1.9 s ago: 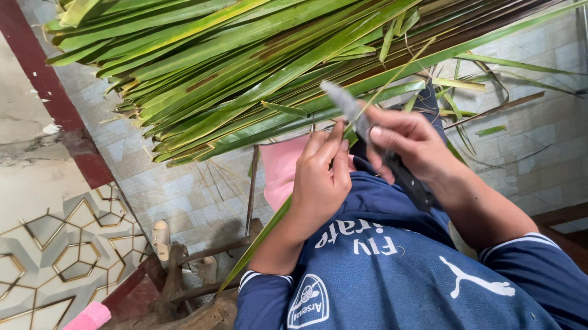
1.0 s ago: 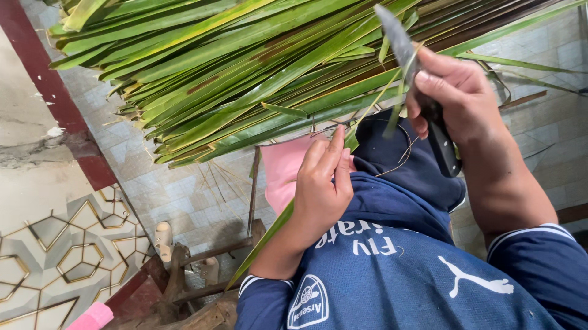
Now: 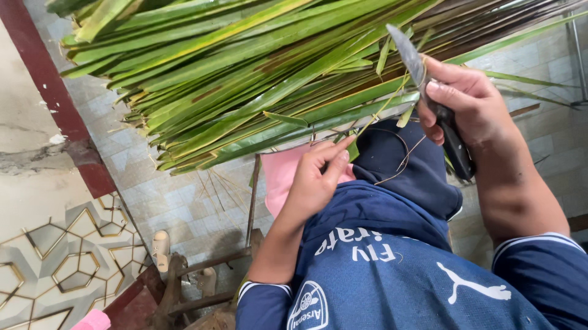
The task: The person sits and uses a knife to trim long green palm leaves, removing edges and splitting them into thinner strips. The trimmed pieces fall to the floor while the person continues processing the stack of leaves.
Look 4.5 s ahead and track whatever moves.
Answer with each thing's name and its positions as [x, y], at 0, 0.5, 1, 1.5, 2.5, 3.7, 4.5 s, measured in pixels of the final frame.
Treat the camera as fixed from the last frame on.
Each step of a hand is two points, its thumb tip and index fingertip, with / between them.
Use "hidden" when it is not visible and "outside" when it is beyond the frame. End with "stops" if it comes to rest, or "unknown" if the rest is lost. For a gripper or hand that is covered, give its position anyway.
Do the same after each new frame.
black-handled knife: [431, 101] [434, 96] [433, 113] [380, 137] [388, 99] [383, 130] [375, 159]
long green palm leaf with thin midrib: [333, 160] [294, 213] [300, 36] [336, 47] [377, 47] [378, 51] [374, 57]
left hand: [346, 151]/[355, 134] [385, 172]/[370, 138] [381, 136]/[379, 123] [359, 120]/[362, 113] [348, 129]/[354, 123] [339, 140]/[348, 143] [337, 141]/[344, 145]
right hand: [429, 85]/[406, 59] [407, 117]/[412, 66] [407, 119]/[408, 128] [363, 129]/[361, 134] [384, 79]/[369, 74] [374, 116]/[364, 84] [360, 146]/[339, 123]

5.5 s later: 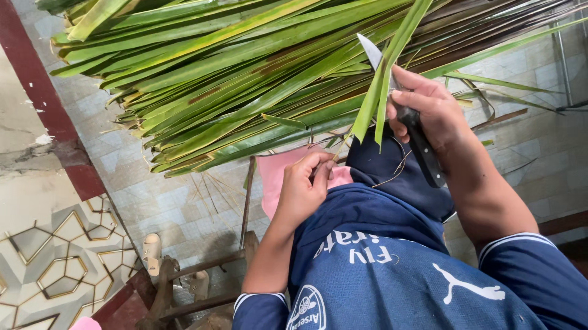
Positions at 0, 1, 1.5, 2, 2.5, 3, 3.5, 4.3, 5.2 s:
black-handled knife: [403, 110] [393, 124] [384, 134] [397, 117] [396, 119] [411, 97] [420, 89] [417, 90] [446, 79]
long green palm leaf with thin midrib: [390, 62] [381, 83] [371, 91] [382, 87] [381, 89] [381, 100] [386, 102] [382, 106] [388, 101]
left hand: [331, 162]/[338, 161] [334, 158]/[346, 154] [340, 149]/[350, 147] [331, 159]/[339, 158] [344, 152]/[349, 148] [330, 167]/[336, 167] [320, 181]/[323, 182] [304, 176]/[306, 174] [266, 180]/[270, 178]
right hand: [395, 95]/[387, 65] [389, 114]/[385, 83] [378, 125]/[373, 93] [392, 107]/[390, 73] [392, 107]/[389, 73] [404, 86]/[386, 61] [415, 77]/[400, 41] [411, 76]/[395, 47] [436, 59]/[423, 20]

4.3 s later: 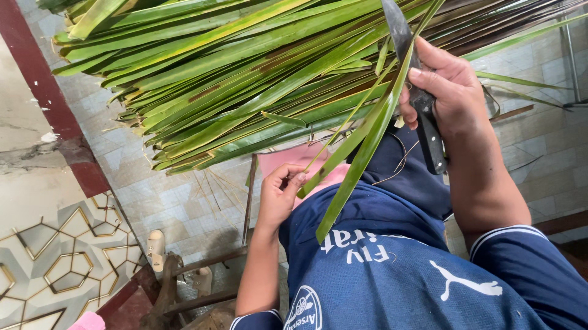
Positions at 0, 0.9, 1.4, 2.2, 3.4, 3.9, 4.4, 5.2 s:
black-handled knife: [418, 86] [448, 75] [466, 70] [511, 72] hidden hidden [552, 115] [341, 162]
long green palm leaf with thin midrib: [382, 103] [389, 98] [375, 81] [391, 86] [401, 93] [399, 94] [401, 92] [343, 103]
left hand: [304, 174]/[306, 172] [267, 177]/[270, 175] [238, 182]/[240, 179] [219, 191]/[221, 188] [210, 199]/[211, 195] [205, 199]/[205, 195] [209, 203]/[209, 199] [284, 184]/[286, 177]
right hand: [411, 73]/[395, 43] [438, 55]/[424, 14] [462, 47]/[452, 18] [514, 39]/[510, 16] unknown

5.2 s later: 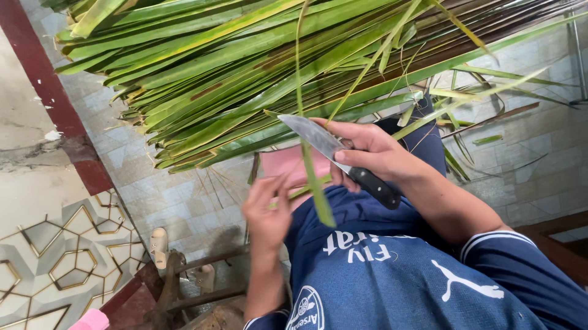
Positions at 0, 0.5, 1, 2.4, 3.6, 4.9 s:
black-handled knife: [342, 160] [369, 109] [383, 100] [383, 133] [376, 148] [366, 158]
long green palm leaf with thin midrib: [345, 101] [361, 81] [363, 91] [366, 99] [361, 105] [350, 114]
left hand: [284, 182]/[287, 176] [328, 158]/[331, 171] [341, 155]/[346, 149] [339, 171]/[345, 171] [337, 176]/[342, 172] [338, 167]/[334, 152]
right hand: [339, 156]/[313, 124] [364, 103]/[345, 83] [382, 95]/[357, 70] [378, 131]/[364, 98] [373, 141]/[359, 111] [361, 153]/[347, 123]

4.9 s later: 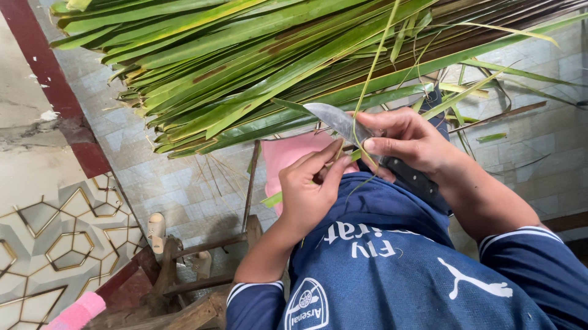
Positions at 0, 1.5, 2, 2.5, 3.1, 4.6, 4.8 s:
black-handled knife: [373, 149] [382, 137] [383, 148] [384, 144] [385, 147] [395, 133] [388, 146]
long green palm leaf with thin midrib: [359, 103] [370, 98] [369, 106] [370, 103] [370, 106] [371, 117] [370, 117]
left hand: [343, 158]/[340, 142] [336, 163]/[343, 161] [342, 166]/[339, 153] [344, 165]/[348, 162] [346, 162]/[348, 156] [347, 175]/[345, 167] [355, 166]/[356, 159]
right hand: [368, 145]/[356, 112] [379, 137]/[367, 105] [377, 142]/[367, 109] [381, 140]/[369, 107] [381, 145]/[370, 110] [393, 132]/[385, 98] [387, 140]/[377, 106]

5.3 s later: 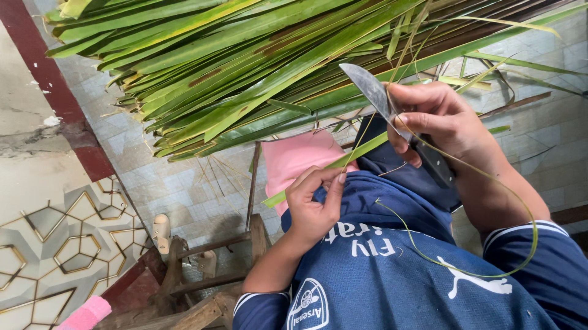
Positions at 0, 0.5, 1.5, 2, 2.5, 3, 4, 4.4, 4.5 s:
black-handled knife: [400, 126] [398, 126] [398, 127] [390, 137] [389, 134] [403, 119] [416, 108] [407, 115] [406, 118]
long green palm leaf with thin midrib: [365, 130] [363, 131] [364, 133] [359, 138] [356, 139] [358, 142] stops
left hand: [343, 174]/[345, 170] [343, 168]/[346, 163] [346, 172]/[347, 168] [352, 153]/[356, 149] [348, 162]/[350, 152] [341, 174]/[347, 171] [330, 177]/[336, 171] [345, 171]/[347, 159] [342, 171]/[347, 163]
right hand: [399, 121]/[385, 92] [397, 124]/[378, 104] [398, 125]/[387, 89] [391, 131]/[381, 98] [391, 130]/[379, 98] [404, 115]/[389, 88] [415, 106]/[396, 92] [405, 115]/[396, 94] [405, 117]/[397, 86]

